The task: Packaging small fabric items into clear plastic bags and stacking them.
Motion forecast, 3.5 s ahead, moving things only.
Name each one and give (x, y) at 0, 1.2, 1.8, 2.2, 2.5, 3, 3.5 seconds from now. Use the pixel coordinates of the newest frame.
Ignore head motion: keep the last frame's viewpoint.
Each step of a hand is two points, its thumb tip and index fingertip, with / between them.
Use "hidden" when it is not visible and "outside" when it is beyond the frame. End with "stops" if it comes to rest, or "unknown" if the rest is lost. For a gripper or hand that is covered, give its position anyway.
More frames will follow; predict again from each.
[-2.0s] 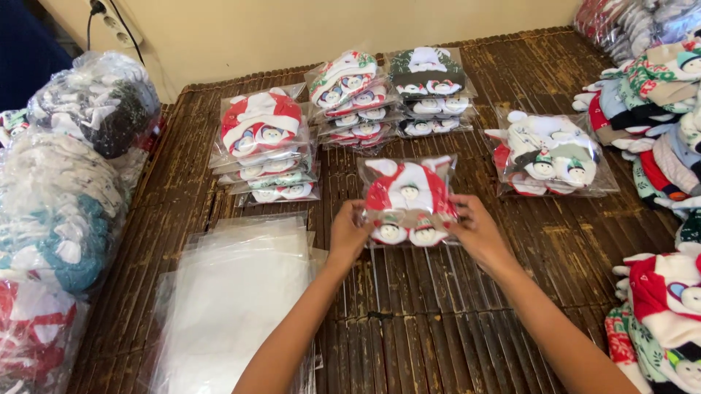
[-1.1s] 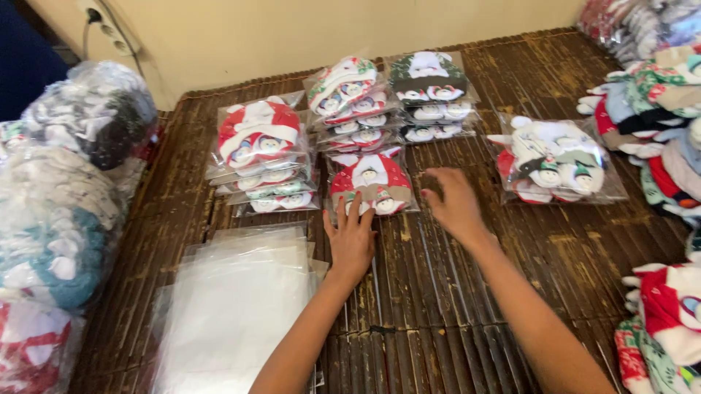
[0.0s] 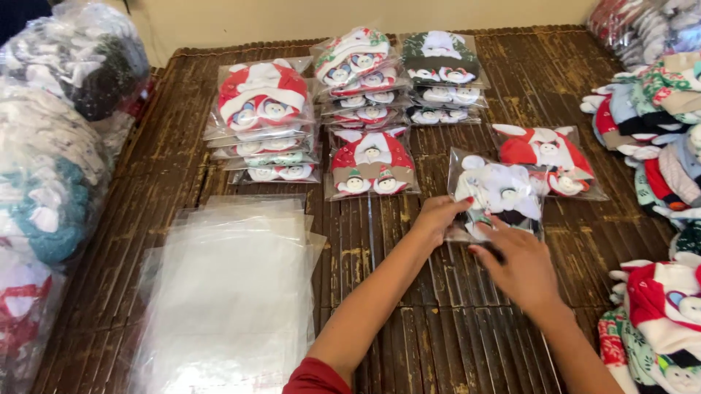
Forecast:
bagged white and black hat set: (498, 195) (366, 141) (363, 148) (366, 169) stops
bagged red Santa hat set: (548, 159) (548, 159) (537, 156) (538, 173) (490, 204) (487, 206) (397, 137)
left hand: (471, 202)/(463, 207) (373, 189)/(378, 158) (357, 196)/(380, 165) (458, 213)/(465, 231) (443, 200)/(446, 218) (445, 207)/(443, 196) (355, 153)/(350, 139)
right hand: (477, 251)/(478, 229) (408, 164)/(409, 145) (509, 199)/(492, 166) (511, 200)/(501, 186) (462, 242)/(462, 219) (531, 222)/(528, 234) (438, 150)/(455, 137)

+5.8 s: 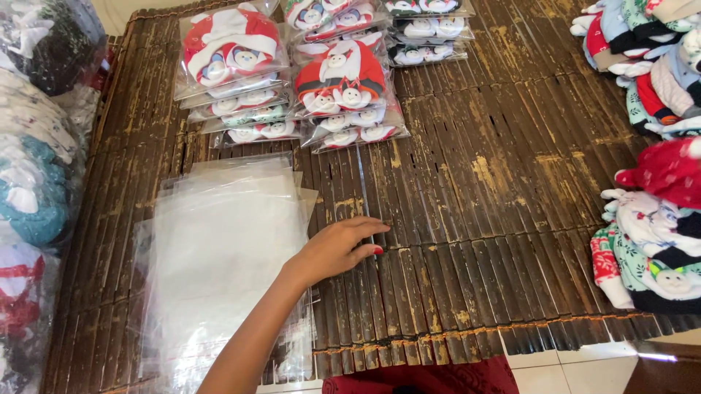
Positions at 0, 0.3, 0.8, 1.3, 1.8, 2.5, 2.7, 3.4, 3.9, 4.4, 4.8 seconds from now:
red and white baby hat with ears: hidden hidden (401, 234) (402, 240) (406, 235) (394, 243) (401, 234) (404, 215) (395, 216) (399, 213) (402, 212)
red baby bootie with bear face: hidden hidden (382, 246) (381, 243) (384, 241) (385, 219) (427, 193) (416, 205) (412, 198) (425, 197) (428, 209)
red baby bootie with bear face: hidden hidden (414, 229) (416, 230) (462, 214) (474, 221) stops
left hand: (378, 248)/(385, 228) (389, 241)/(397, 230) (376, 239)/(369, 211) (370, 243)/(363, 207) (358, 228)/(348, 198) (361, 224)/(358, 212) (394, 267)/(389, 251) (390, 247)/(391, 240) (380, 247)/(382, 242) (372, 258)/(373, 249) (376, 237)/(378, 233)

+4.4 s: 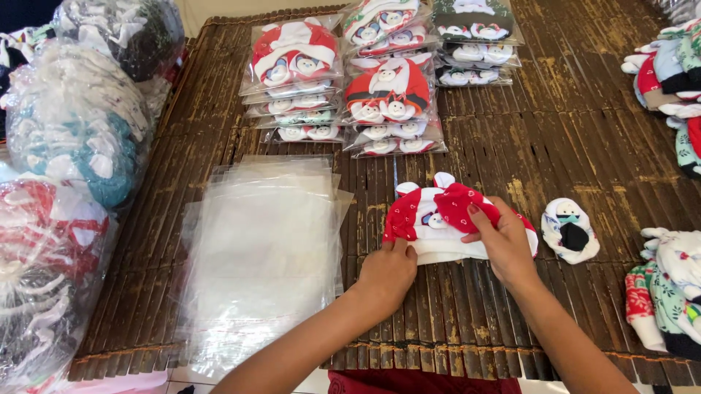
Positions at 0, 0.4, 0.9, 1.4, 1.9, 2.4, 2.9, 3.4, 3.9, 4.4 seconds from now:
red baby bootie with bear face: (464, 208) (469, 219) (432, 247) (427, 254) (424, 256) (418, 258) (422, 258) (424, 262) (425, 264) (433, 269)
left hand: (402, 262)/(405, 254) (409, 243)/(410, 239) (418, 236)/(419, 231) (404, 251)/(408, 236) (404, 254)/(410, 239) (401, 252)/(407, 241) (405, 253)/(408, 255) (402, 261)/(411, 250) (400, 262)/(405, 257) (401, 253)/(411, 252)
right hand: (471, 206)/(469, 200) (470, 233)/(468, 217) (433, 252)/(429, 240) (455, 264)/(437, 249) (426, 275)/(425, 257) (416, 279)/(422, 265) (444, 258)/(443, 254) (435, 261)/(434, 252) (433, 265)/(432, 260) (469, 258)/(464, 249)

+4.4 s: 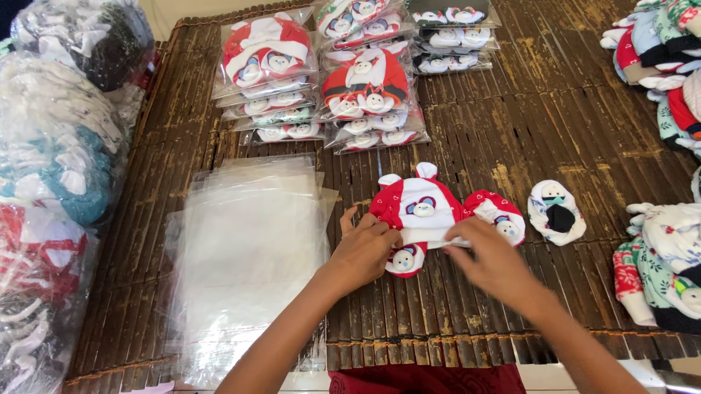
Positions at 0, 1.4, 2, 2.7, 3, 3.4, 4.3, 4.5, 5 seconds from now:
red baby bootie with bear face: (404, 259) (404, 259) (404, 259) (404, 259) (404, 259) (416, 261) (415, 263) (414, 263) (419, 267)
red baby bootie with bear face: (496, 217) (425, 251) (439, 254) (450, 252) stops
left hand: (386, 249)/(395, 247) (421, 224)/(423, 222) (427, 234)/(429, 227) (426, 240)/(428, 238) (413, 236)/(418, 237) (407, 264)/(407, 253) (407, 270)/(409, 254) (407, 272)/(407, 254) (421, 271)/(426, 259)
right hand: (453, 249)/(448, 240) (432, 279)/(418, 253) (442, 274)/(438, 241) (464, 239)/(460, 236) (469, 239)/(467, 237) (463, 242)/(461, 241) (461, 240)/(454, 236) stops

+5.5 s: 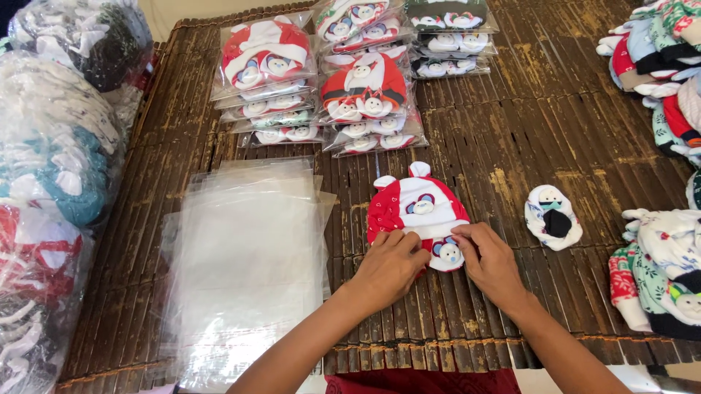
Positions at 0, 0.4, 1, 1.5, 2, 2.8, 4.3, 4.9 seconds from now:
red baby bootie with bear face: (417, 266) (413, 265) (407, 263) (406, 264) (406, 263) (400, 263) stops
clear plastic bag: hidden hidden hidden hidden (251, 270) (249, 276) (403, 193) (407, 184)
left hand: (421, 267)/(421, 261) (421, 266)/(425, 265) (398, 254)/(400, 249) (385, 255)/(387, 250) (386, 257)/(396, 244) (284, 246)/(287, 224) (431, 263)/(431, 220) (395, 219)/(389, 213)
right hand: (459, 239)/(453, 234) (458, 240)/(454, 236) (454, 243)/(448, 234) (448, 247)/(441, 237) (446, 247)/(442, 242) (443, 249)/(435, 240) (446, 208)/(439, 212) (464, 209)/(469, 213)

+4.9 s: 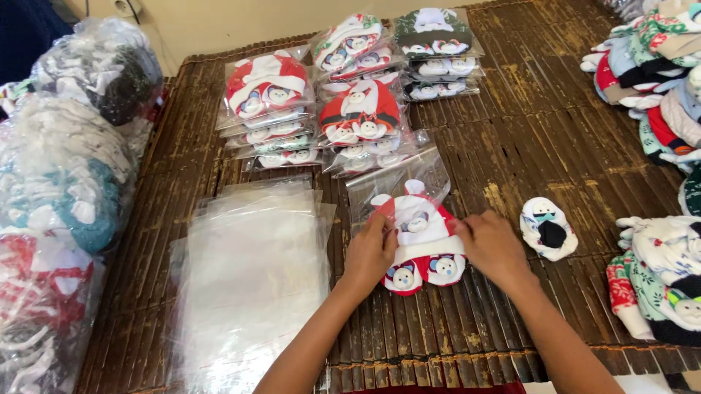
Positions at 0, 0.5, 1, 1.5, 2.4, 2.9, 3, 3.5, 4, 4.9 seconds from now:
red and white baby hat with ears: (416, 224) (418, 231) (519, 279) (445, 268) (453, 267) (442, 262) (445, 261) (448, 260) (446, 252) (444, 257)
red baby bootie with bear face: (403, 277) (405, 285) (528, 337) (457, 320) (451, 321) (456, 320) (456, 320) (457, 322) (454, 310) (442, 315)
red baby bootie with bear face: (444, 268) (446, 275) (569, 328) (490, 306) (488, 305) (487, 305) (487, 305) (486, 300) (478, 290) (477, 302)
clear plastic bag: (403, 200) (390, 196) (387, 214) (386, 217) (390, 206) (392, 219) (393, 217) (390, 218) (396, 219) (429, 233)
left hand: (394, 234)/(388, 229) (389, 229)/(387, 224) (408, 247)/(421, 241) (418, 248)/(420, 246) (445, 251)/(449, 222) (442, 265)/(442, 231) (441, 271)/(439, 235) (438, 277)/(441, 241) (447, 287)/(455, 250) (440, 323)/(436, 261)
right hand: (460, 222)/(466, 226) (420, 239)/(432, 229) (537, 285)/(544, 269) (460, 264)/(473, 244) (427, 282)/(427, 260) (460, 269)/(453, 245) (483, 262)/(475, 251) (479, 268)/(483, 256) (477, 260)/(477, 245) (494, 300)/(488, 245)

